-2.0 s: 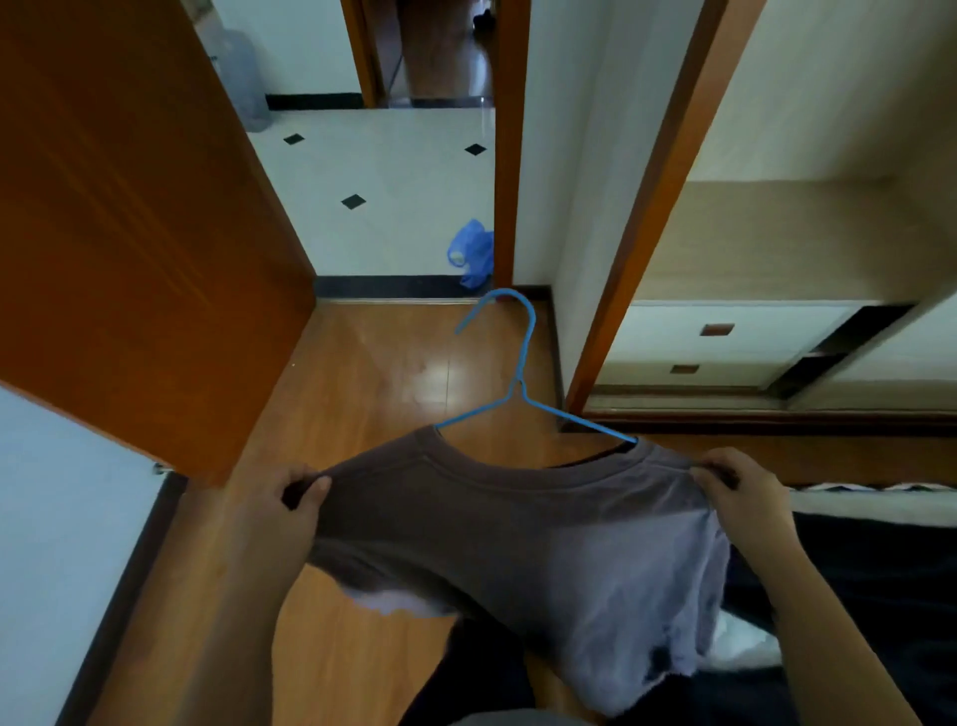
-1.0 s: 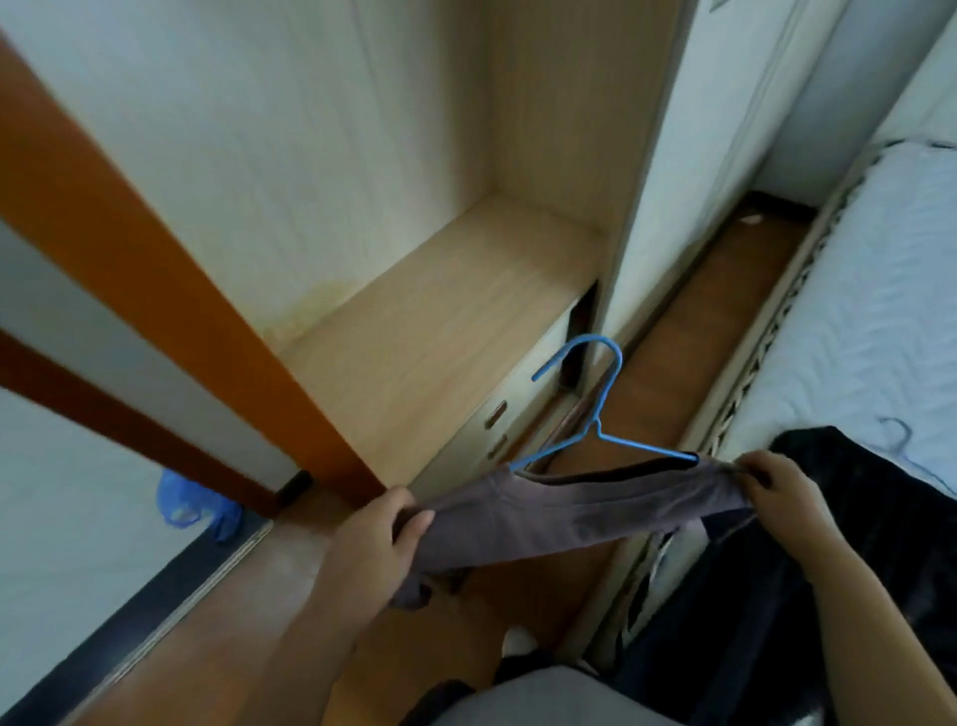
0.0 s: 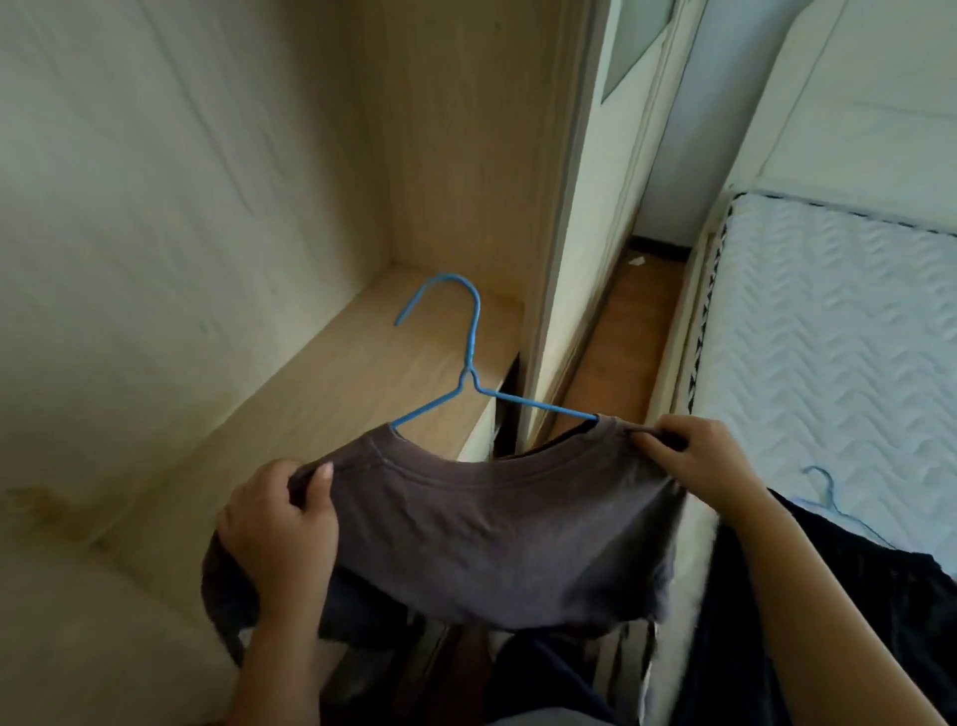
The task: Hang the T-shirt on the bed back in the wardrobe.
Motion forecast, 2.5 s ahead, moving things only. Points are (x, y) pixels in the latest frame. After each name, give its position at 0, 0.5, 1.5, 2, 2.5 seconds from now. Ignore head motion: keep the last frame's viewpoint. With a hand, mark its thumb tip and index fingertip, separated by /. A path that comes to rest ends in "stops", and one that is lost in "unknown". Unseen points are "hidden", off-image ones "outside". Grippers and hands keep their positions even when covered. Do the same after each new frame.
gray-brown T-shirt on blue hanger: (478, 546) (399, 391) outside hidden hidden
left hand: (324, 465)/(305, 481) (134, 262)/(113, 284) unknown
right hand: (633, 434)/(654, 455) (484, 233)/(492, 251) unknown

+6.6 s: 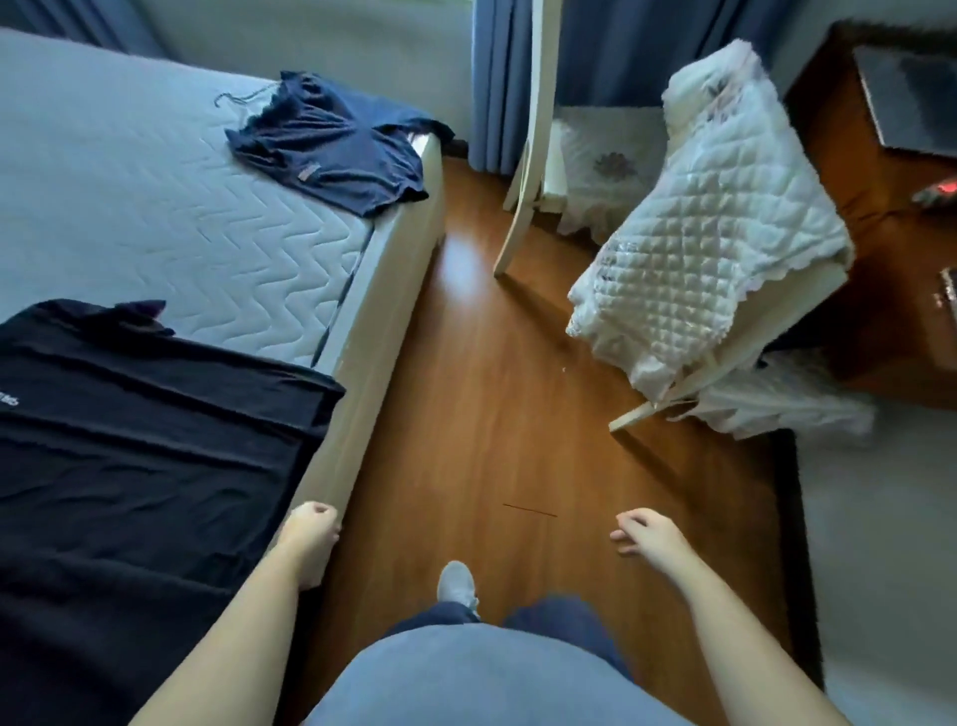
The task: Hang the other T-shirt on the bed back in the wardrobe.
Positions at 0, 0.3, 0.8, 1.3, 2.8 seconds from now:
black Li-Ning T-shirt on purple hanger: (149, 442) (149, 442) (149, 442) (149, 442) (78, 426)
left hand: (335, 511)/(344, 516) (413, 377)/(422, 378) (264, 438)/(270, 429) (79, 470)/(90, 459) outside
right hand: (626, 532)/(621, 541) (609, 363)/(604, 372) (413, 257)/(414, 266) (262, 296)/(258, 302) (24, 320)/(42, 313)

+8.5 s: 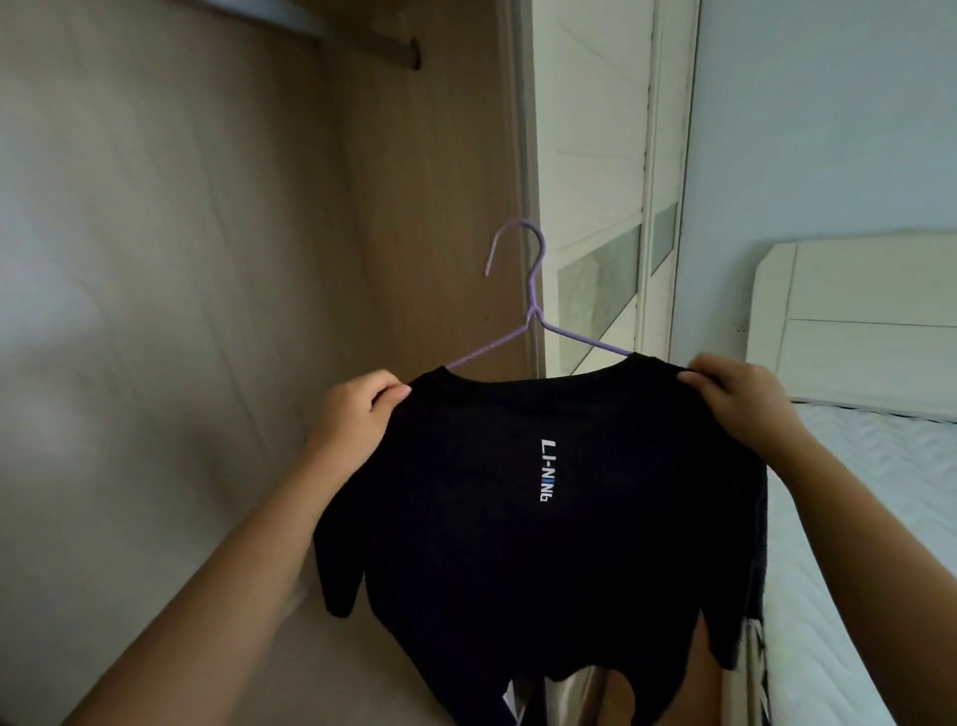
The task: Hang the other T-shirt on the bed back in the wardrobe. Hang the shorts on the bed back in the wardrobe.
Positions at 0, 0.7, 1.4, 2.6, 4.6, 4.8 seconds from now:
black Li-Ning T-shirt on purple hanger: (538, 531) (348, 490) outside outside hidden hidden
left hand: (404, 381)/(402, 392) (141, 315)/(127, 308) unknown
right hand: (679, 371)/(684, 388) (444, 292)/(454, 320) outside outside unknown

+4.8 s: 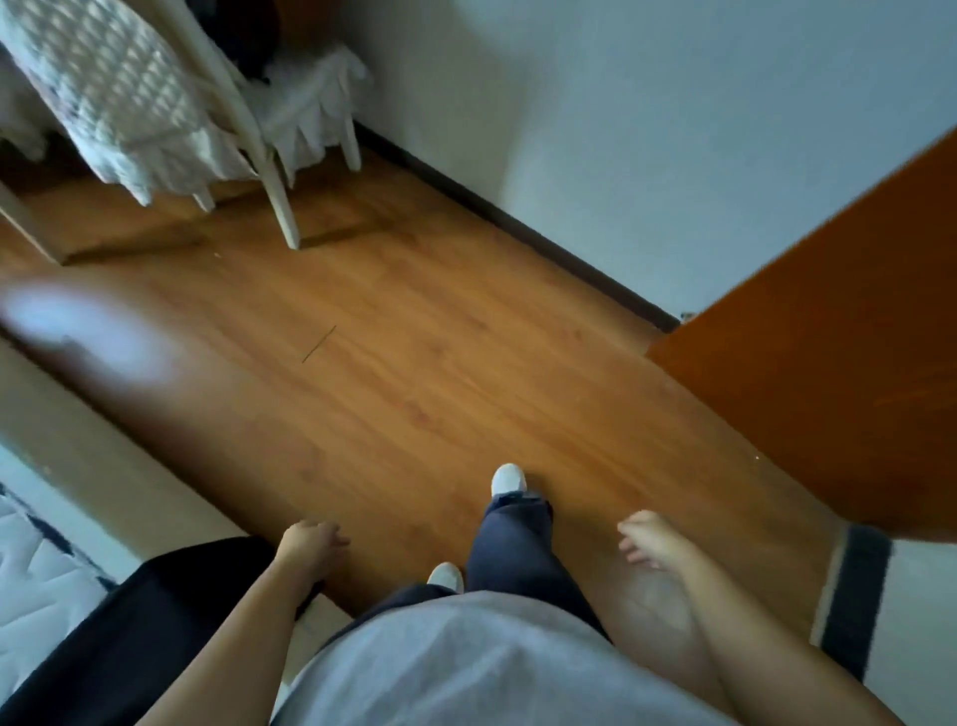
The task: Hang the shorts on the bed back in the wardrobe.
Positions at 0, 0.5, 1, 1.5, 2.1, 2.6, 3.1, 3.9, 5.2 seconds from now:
left hand: (333, 528)/(341, 533) (293, 428)/(305, 422) (116, 553)/(128, 538) outside outside outside outside outside outside
right hand: (619, 525)/(620, 531) (514, 284)/(516, 295) (251, 268)/(258, 274) (68, 247)/(77, 254) outside outside outside outside outside

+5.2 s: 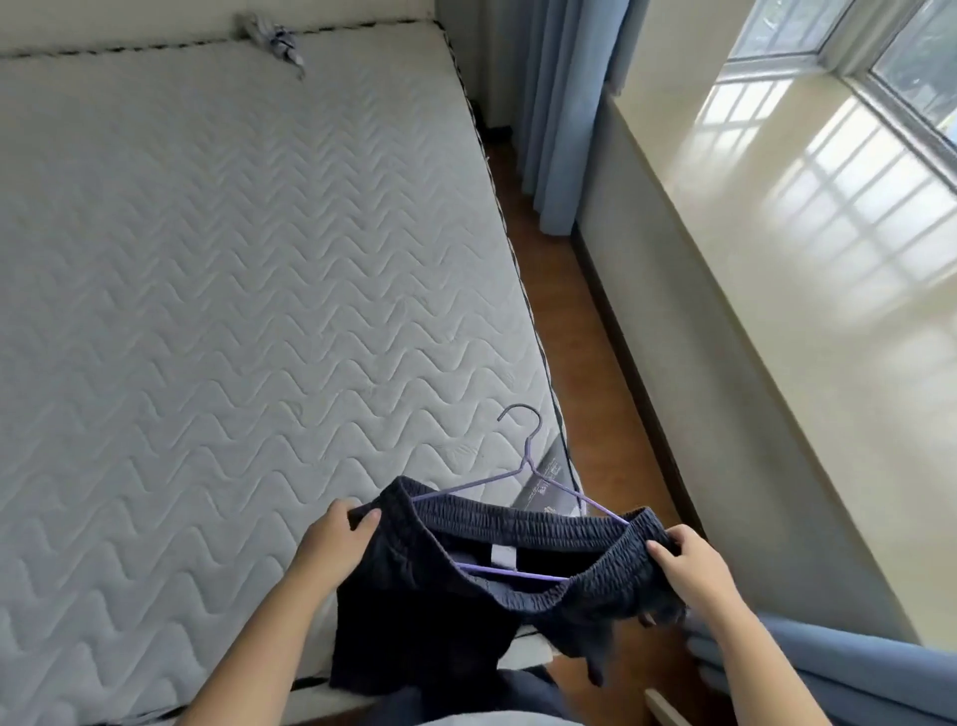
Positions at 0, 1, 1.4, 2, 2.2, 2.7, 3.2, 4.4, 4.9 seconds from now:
navy shorts on purple hanger: (486, 599) outside outside outside outside outside outside outside outside
left hand: (373, 506)/(356, 508) outside unknown
right hand: (648, 541)/(656, 545) outside outside outside outside outside outside outside unknown

